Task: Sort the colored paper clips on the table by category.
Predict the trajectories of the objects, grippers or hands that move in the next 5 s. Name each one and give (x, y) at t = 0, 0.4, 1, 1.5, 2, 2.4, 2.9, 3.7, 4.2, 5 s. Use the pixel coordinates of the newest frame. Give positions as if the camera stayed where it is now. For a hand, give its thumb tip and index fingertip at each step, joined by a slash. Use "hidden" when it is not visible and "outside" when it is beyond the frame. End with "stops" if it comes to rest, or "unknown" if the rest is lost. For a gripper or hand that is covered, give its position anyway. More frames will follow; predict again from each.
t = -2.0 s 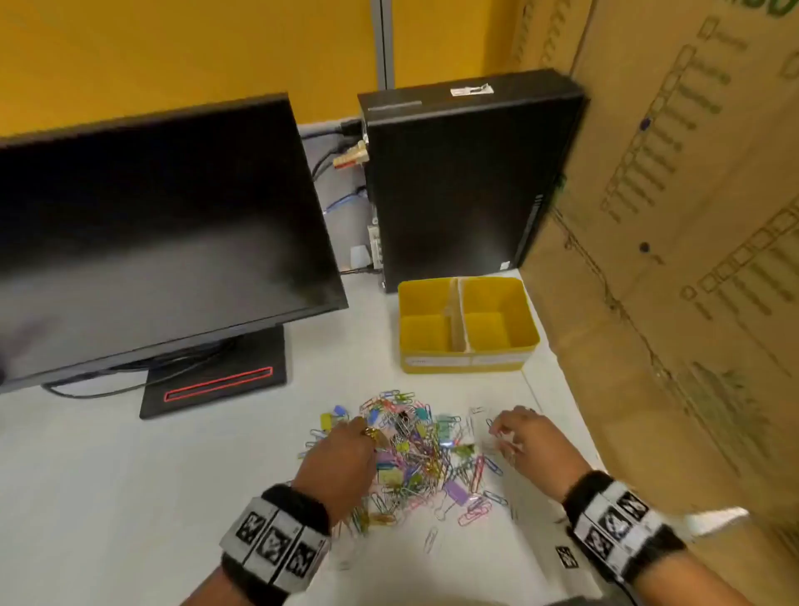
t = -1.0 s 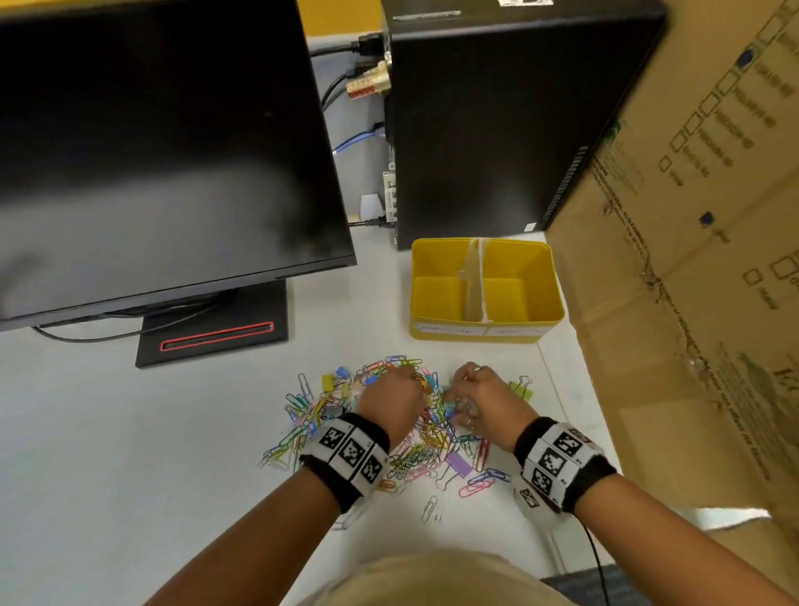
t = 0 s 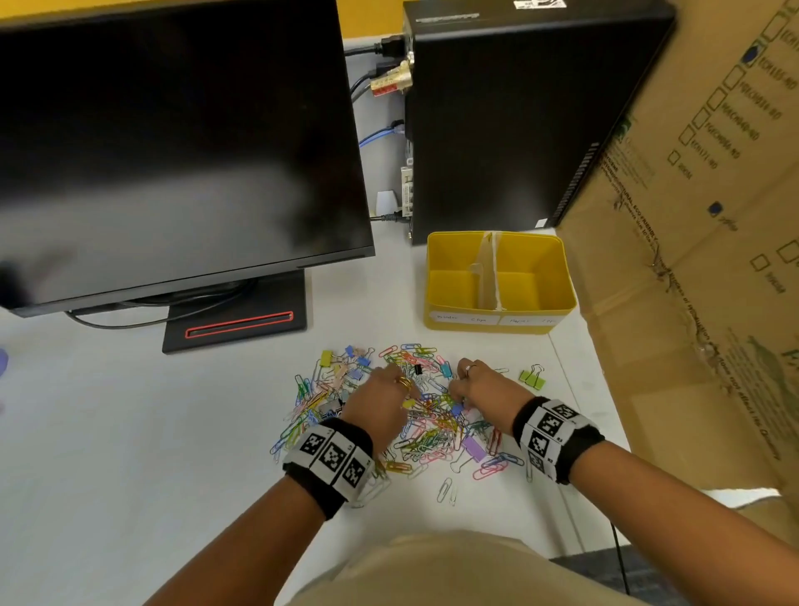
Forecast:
mint green binder clip: hidden (491, 388) (530, 385) (562, 382) stops
large purple binder clip: (473, 449) (473, 449) (473, 449) (476, 461) (505, 424) (532, 391) stops
small black binder clip: (418, 370) (418, 370) (418, 370) (418, 370) (418, 370) (418, 370) (418, 370) (453, 351) (469, 363) (489, 370)
bunch of colored paper clips: (427, 427) (455, 428) (447, 432) (423, 424) (423, 424) (412, 431) (417, 433) (436, 437) (449, 435) (459, 434)
left hand: (401, 403)/(415, 390) (449, 410)/(453, 402) (454, 391)/(445, 383) (357, 432)/(349, 415) (374, 459)/(368, 450) (372, 413)/(377, 406) (385, 399)/(385, 403) (381, 367)/(413, 334) (385, 415)/(408, 383) (443, 354)/(447, 354)
right hand: (465, 400)/(461, 395) (496, 386)/(489, 390) (505, 405)/(495, 391) (483, 461)/(466, 457) (516, 390)/(509, 369) (442, 426)/(422, 413) (467, 455)/(445, 442) (460, 354)/(448, 350) (480, 364)/(463, 365) (504, 372)/(480, 348)

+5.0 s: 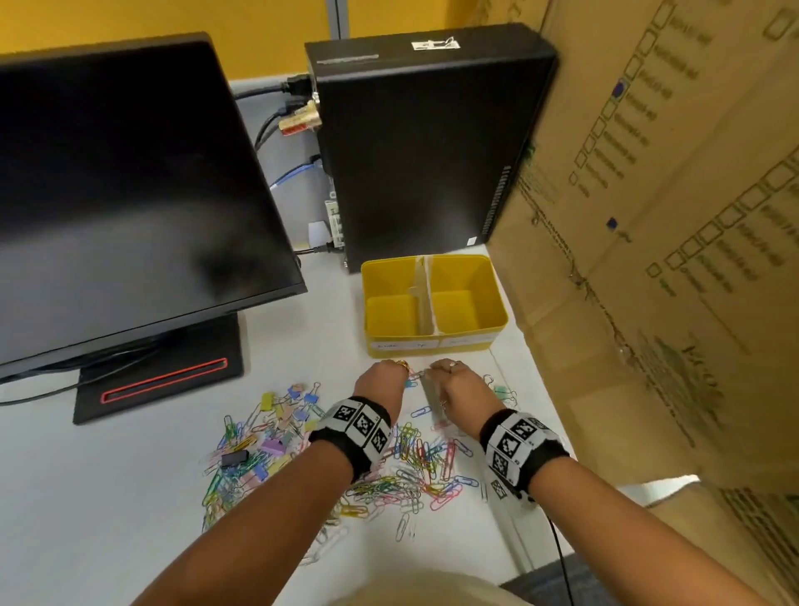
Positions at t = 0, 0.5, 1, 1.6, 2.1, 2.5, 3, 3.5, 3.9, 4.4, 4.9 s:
large purple binder clip: (473, 414) (473, 414) (473, 414) (473, 414) (456, 411) (452, 415) (494, 390) stops
small teal binder clip: hidden (371, 390) (352, 390) stops
bunch of colored paper clips: (412, 465) (387, 469) (383, 472) (401, 484) (401, 484) (401, 484) (401, 484) (401, 484) (401, 484) (373, 490) (408, 466)
left hand: (389, 383)/(394, 382) (363, 384)/(360, 388) (341, 458)/(345, 459) (332, 479)/(342, 448) (411, 415)/(431, 388) (395, 441)/(419, 402) (330, 469)/(337, 437) (301, 519)/(311, 486) (315, 505)/(319, 478) (256, 481)/(261, 472) (243, 537)/(245, 523)
right hand: (449, 394)/(425, 372) (430, 442)/(403, 403) (425, 454)/(416, 418) (446, 459)/(439, 431) (482, 417)/(468, 406) (468, 418)/(449, 417) (477, 440)/(454, 424) (444, 476)/(433, 456) (455, 421)/(430, 398) (387, 524)/(361, 482) (297, 565)/(279, 542)

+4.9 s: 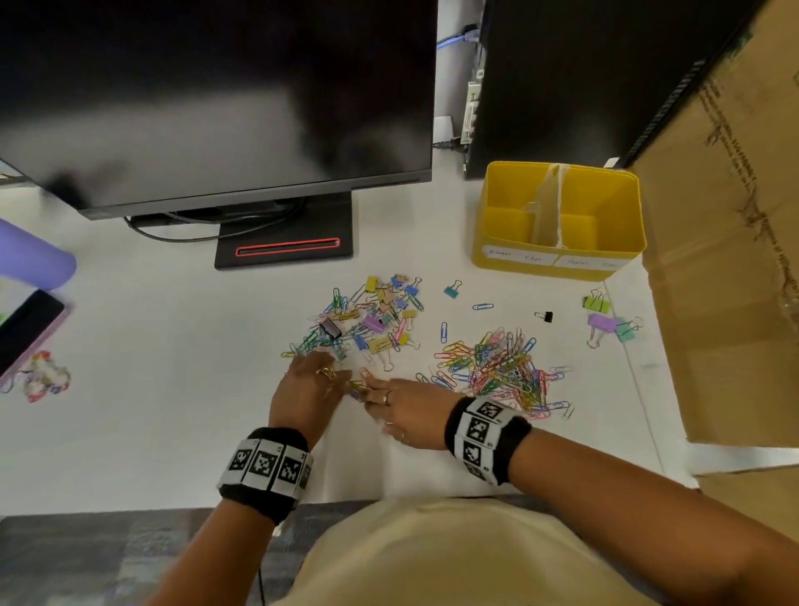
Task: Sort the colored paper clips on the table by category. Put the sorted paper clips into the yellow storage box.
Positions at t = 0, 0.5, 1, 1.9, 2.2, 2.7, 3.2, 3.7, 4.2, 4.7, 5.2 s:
bunch of colored paper clips: (497, 370) (497, 370) (497, 370) (495, 372) (501, 376) (617, 254) (587, 232) stops
left hand: (343, 387)/(344, 378) (337, 381)/(338, 372) (325, 372)/(329, 366) (481, 378)/(469, 331) (467, 351)/(469, 344) (547, 242)/(553, 234) (574, 205)/(574, 201) (506, 362)/(501, 323) (484, 335)/(485, 324) (608, 225)/(591, 214) (491, 330)/(495, 296)
right hand: (384, 421)/(369, 401) (364, 408)/(349, 378) (361, 418)/(342, 395) (518, 381)/(519, 343) (548, 368)/(529, 361) (620, 252)/(645, 244) (612, 266)/(595, 245) (550, 379)/(535, 321) (562, 367)/(540, 357) (622, 284)/(624, 270) (583, 303)/(573, 280)

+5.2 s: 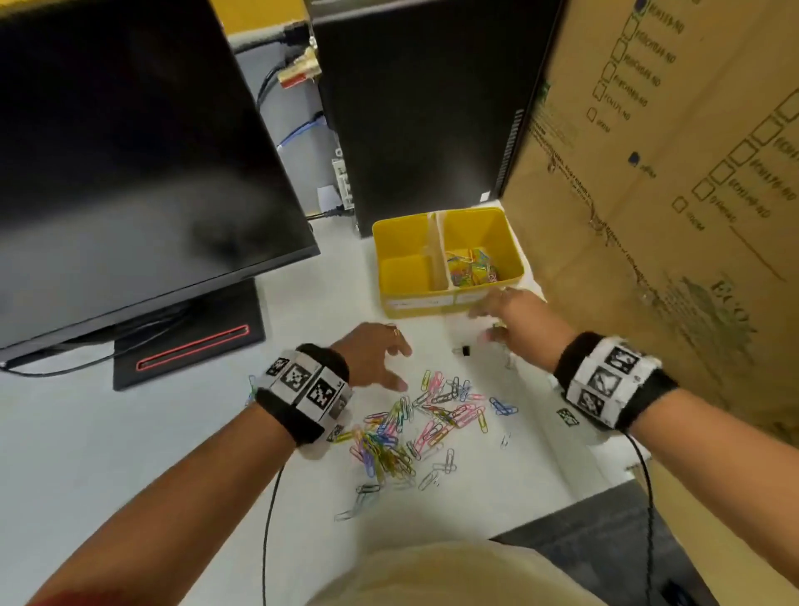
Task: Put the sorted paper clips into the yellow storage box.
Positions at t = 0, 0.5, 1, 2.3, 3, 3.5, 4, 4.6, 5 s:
left hand: (407, 385)/(407, 348) (427, 418)/(437, 385) (431, 429)/(429, 398) (475, 237)/(470, 236) (371, 471)/(379, 425) (403, 459)/(384, 403) (383, 422)/(385, 401) (462, 247)/(455, 246) (470, 263)/(471, 254)
right hand: (484, 335)/(472, 315) (501, 424)/(493, 401) (496, 428)/(473, 402) (515, 287)/(510, 278) (472, 358)/(465, 339) (422, 444)/(427, 373) (463, 415)/(443, 396) (487, 246)/(485, 249) (499, 264)/(495, 240)

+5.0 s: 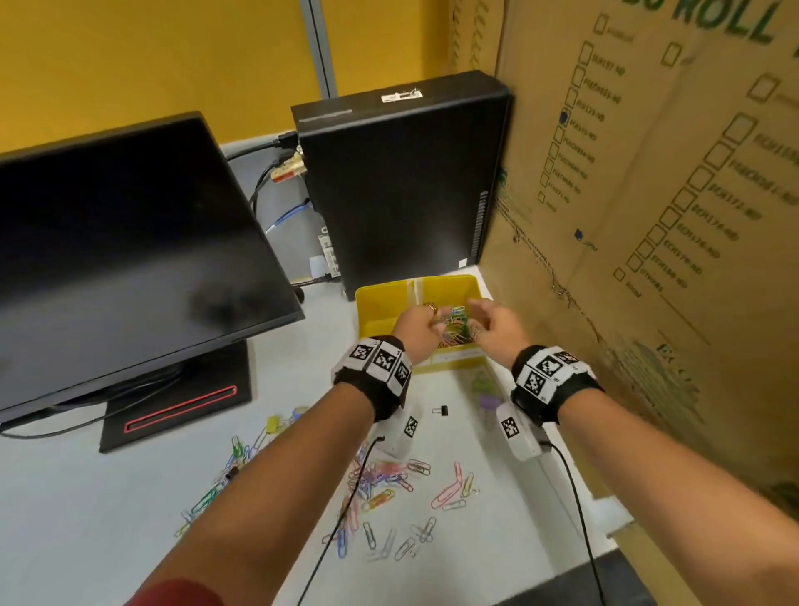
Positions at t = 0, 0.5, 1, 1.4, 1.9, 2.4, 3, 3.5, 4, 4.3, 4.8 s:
left hand: (441, 327)/(444, 318) (382, 496)/(374, 455) (404, 524)/(373, 469) (367, 496)/(373, 484) (423, 335)/(427, 331) (398, 354)/(417, 349) (375, 548)/(369, 462) (371, 504)/(378, 483) (399, 486)/(396, 476) (421, 386)/(418, 384) (448, 332)/(458, 314)
right hand: (470, 327)/(467, 305) (450, 506)/(447, 474) (407, 514)/(395, 468) (460, 559)/(433, 522) (458, 365)/(452, 360) (476, 403)/(458, 387) (447, 468)/(425, 439) (459, 557)/(438, 531) (457, 481)/(428, 476) (453, 376)/(438, 377) (466, 355)/(459, 327)

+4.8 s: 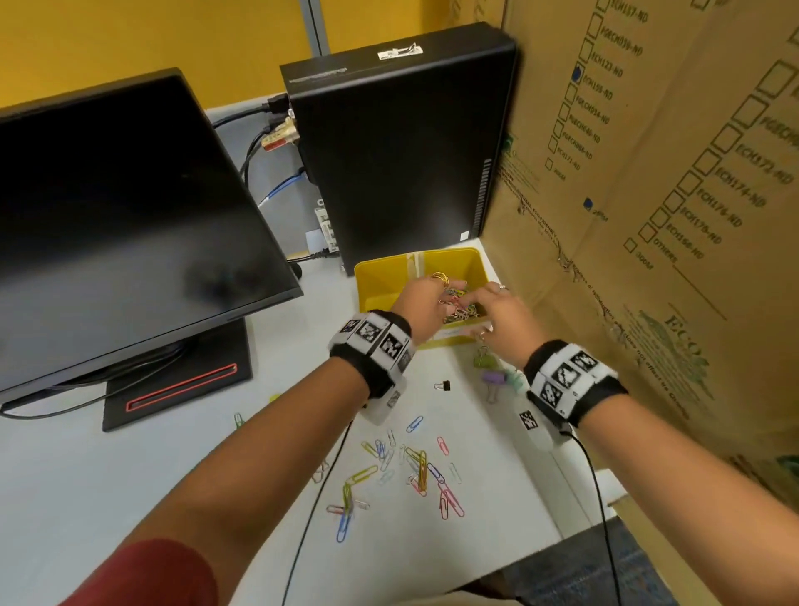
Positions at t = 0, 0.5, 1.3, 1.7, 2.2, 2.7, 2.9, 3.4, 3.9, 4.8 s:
left hand: (451, 307)/(461, 288) (358, 541)/(376, 439) (364, 463)/(375, 450) (370, 456)/(375, 450) (459, 268)/(456, 273) (402, 368)/(411, 353) (410, 503)/(408, 426) (394, 537)/(393, 511) (399, 502)/(392, 475) (365, 490)/(343, 477)
right hand: (469, 330)/(461, 301) (430, 509)/(425, 431) (423, 435)/(405, 432) (430, 437)/(412, 438) (474, 287)/(471, 282) (445, 455)/(439, 417) (441, 541)/(450, 482) (452, 454)/(443, 453) (447, 460)/(443, 451) (452, 453)/(457, 473)

